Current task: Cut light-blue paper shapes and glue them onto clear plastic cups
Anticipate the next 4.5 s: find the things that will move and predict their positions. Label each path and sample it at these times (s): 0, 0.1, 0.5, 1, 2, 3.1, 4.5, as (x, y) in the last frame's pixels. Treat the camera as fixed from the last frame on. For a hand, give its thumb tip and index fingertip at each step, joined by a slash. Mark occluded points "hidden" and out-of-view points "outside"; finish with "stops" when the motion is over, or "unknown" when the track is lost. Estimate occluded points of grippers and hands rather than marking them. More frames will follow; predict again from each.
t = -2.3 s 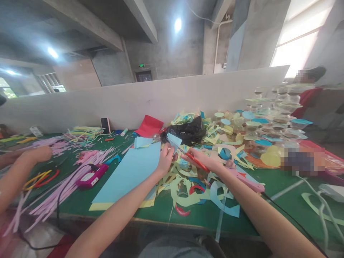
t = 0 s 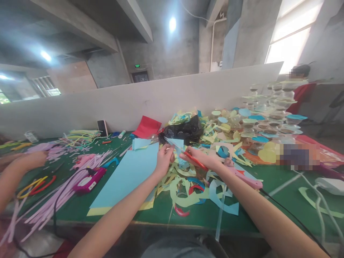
red-handled scissors: (192, 158) (191, 158) (192, 159) (192, 159) (191, 159) (194, 157) (198, 165)
small light-blue paper piece: (176, 144) (176, 144) (176, 145) (177, 146) (176, 145) (184, 155) (183, 149)
right hand: (179, 158)/(189, 157) (178, 158)/(188, 157) (178, 158)/(189, 158) (178, 159)/(189, 156) (178, 157)/(188, 159) (195, 156)/(197, 152) (183, 148)/(182, 149)

